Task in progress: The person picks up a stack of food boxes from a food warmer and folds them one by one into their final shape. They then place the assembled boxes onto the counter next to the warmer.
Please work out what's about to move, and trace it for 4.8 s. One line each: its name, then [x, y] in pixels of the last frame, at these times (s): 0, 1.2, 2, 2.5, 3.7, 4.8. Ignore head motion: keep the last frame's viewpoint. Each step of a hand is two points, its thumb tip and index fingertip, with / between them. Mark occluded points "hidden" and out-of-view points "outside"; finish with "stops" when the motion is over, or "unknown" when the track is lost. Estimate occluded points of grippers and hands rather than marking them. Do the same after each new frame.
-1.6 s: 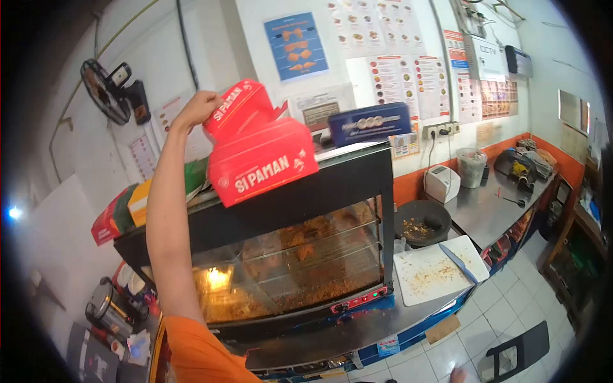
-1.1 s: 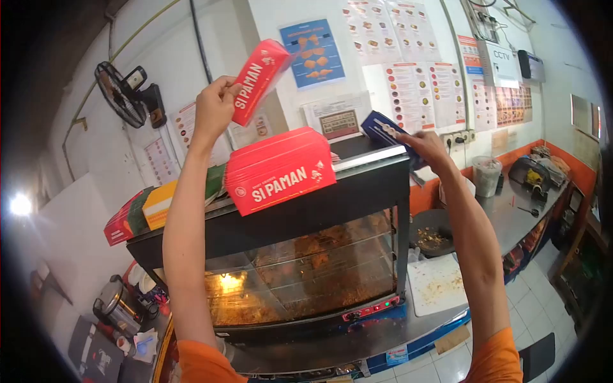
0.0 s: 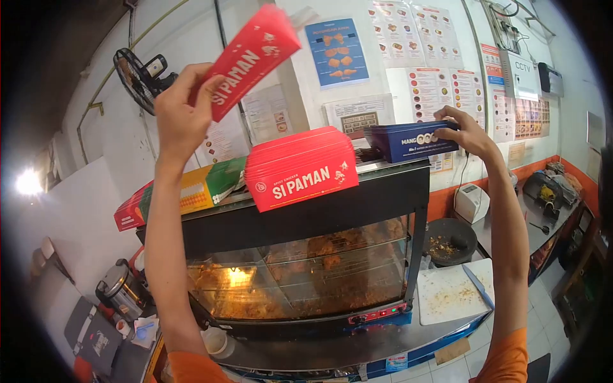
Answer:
red Si Paman food box: [251, 59] [434, 55] [489, 379] [483, 380] outside [447, 305]
red Si Paman food box: hidden hidden hidden [293, 124] [256, 81] outside
left hand: [217, 77]/[216, 68] [344, 62]/[342, 24] [278, 119]/[278, 122] [279, 116]/[282, 117] [248, 73]/[254, 72] outside
right hand: [439, 131]/[437, 118] [484, 77]/[501, 59] outside outside outside [467, 376]/[459, 369]

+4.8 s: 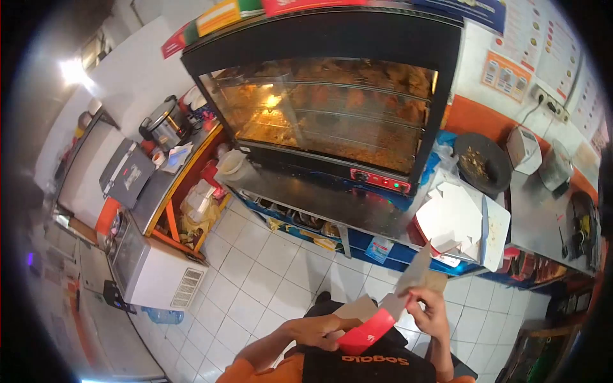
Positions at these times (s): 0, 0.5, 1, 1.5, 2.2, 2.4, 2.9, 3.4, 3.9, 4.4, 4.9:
red Si Paman food box: [378, 314] [303, 318] [269, 316] [261, 295] [251, 250] [249, 250] [264, 255] [294, 292] [264, 297] [271, 291] [272, 288]
left hand: [348, 343]/[362, 329] [293, 334]/[310, 327] [265, 330]/[276, 328] [245, 313]/[258, 304] [226, 242]/[241, 235] [233, 246]/[246, 242] [259, 258]/[271, 255] [255, 294]/[249, 295] [250, 287]/[250, 278] [280, 313]/[293, 301] [228, 255]/[235, 240]
right hand: [403, 300]/[403, 284] [307, 326]/[313, 313] [275, 321]/[274, 309] [273, 321]/[263, 290] [253, 296]/[238, 284] [262, 290]/[245, 274] [270, 276]/[269, 267] [347, 278]/[342, 257] [292, 296]/[300, 277] [274, 297]/[292, 275] [303, 276]/[312, 267]

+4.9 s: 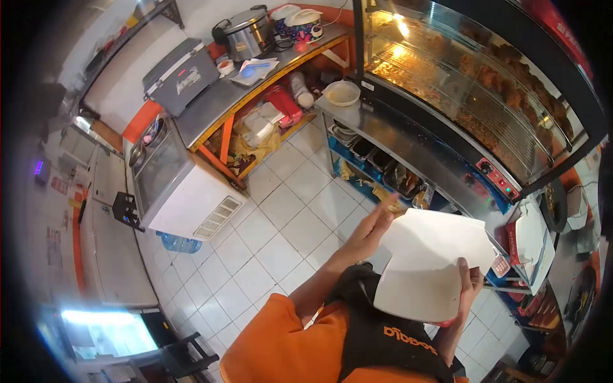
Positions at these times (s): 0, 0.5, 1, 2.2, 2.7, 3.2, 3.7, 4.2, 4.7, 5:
red Si Paman food box: [431, 266] [417, 269] [422, 270] [414, 281] [420, 286] [410, 279] [427, 273] [419, 277] stops
left hand: [394, 217]/[396, 198] [403, 234]/[414, 223] [408, 215]/[406, 229] [385, 228]/[398, 230] [384, 236]/[396, 236] [372, 214]/[382, 219] [370, 229]/[384, 215] [403, 293]/[413, 271] [402, 289]/[405, 281] [404, 289]/[406, 281]
right hand: [462, 258]/[463, 249] [465, 261]/[467, 229] [467, 239]/[455, 247] [467, 272]/[447, 274] [458, 257]/[442, 260] [473, 248]/[462, 235] [470, 289]/[485, 256] [429, 291]/[440, 282] stops

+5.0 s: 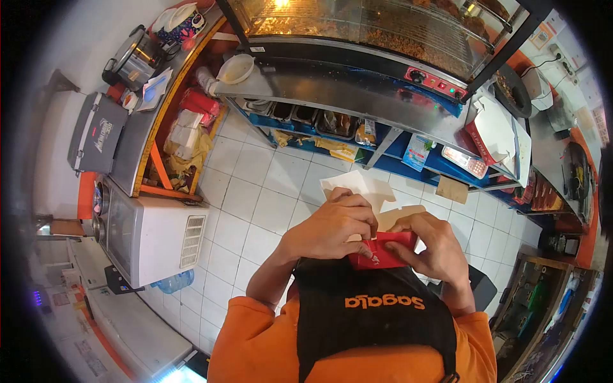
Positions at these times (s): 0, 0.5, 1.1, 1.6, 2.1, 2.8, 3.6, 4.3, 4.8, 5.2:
red Si Paman food box: [376, 232] [385, 220] [420, 198] [411, 223] [396, 233] [391, 253] [398, 275] [405, 281] [411, 292] [402, 278]
left hand: [365, 249]/[363, 240] [367, 222]/[366, 189] [374, 208]/[369, 181] [365, 221]/[371, 201] [352, 189]/[364, 171] [325, 217]/[329, 204] [347, 270]/[373, 251] [346, 272]/[385, 192] [369, 294]/[438, 237] [357, 259]/[394, 199]
right hand: [393, 243]/[400, 228] [397, 241]/[396, 227] [374, 259]/[379, 222] [464, 223]/[460, 199] [459, 219]/[454, 194] [439, 277]/[447, 257] [439, 286]/[450, 259] [445, 290]/[471, 246] [446, 286]/[447, 260] [441, 294]/[440, 272]

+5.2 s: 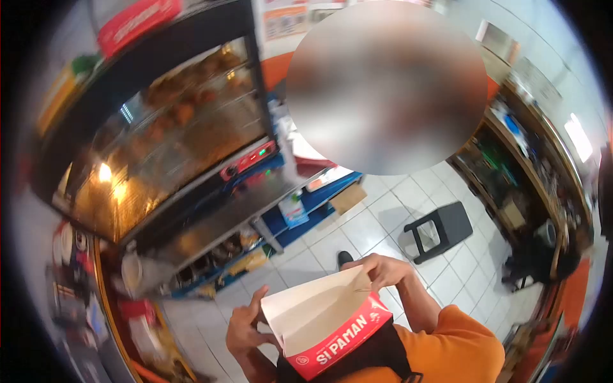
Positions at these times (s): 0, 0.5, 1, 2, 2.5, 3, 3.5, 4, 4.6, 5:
red Si Paman food box: [326, 321] [320, 305] [313, 265] [298, 303] [293, 299] [287, 300] [291, 291] [292, 297] stops
left hand: [287, 338]/[264, 286] [308, 332]/[285, 284] [301, 309]/[260, 253] [294, 338]/[280, 291] [294, 331]/[277, 286] [291, 330]/[272, 277] [294, 319]/[274, 268] [294, 325]/[275, 275] [263, 323]/[259, 276] [282, 325]/[255, 283]
right hand: [369, 299]/[352, 288] [376, 297]/[356, 284] [363, 279]/[353, 259] [325, 286]/[308, 291] [316, 278]/[302, 284] [317, 289]/[299, 293] [321, 276]/[296, 278] [331, 286]/[307, 287] [314, 292]/[292, 266] [296, 280]/[291, 260]

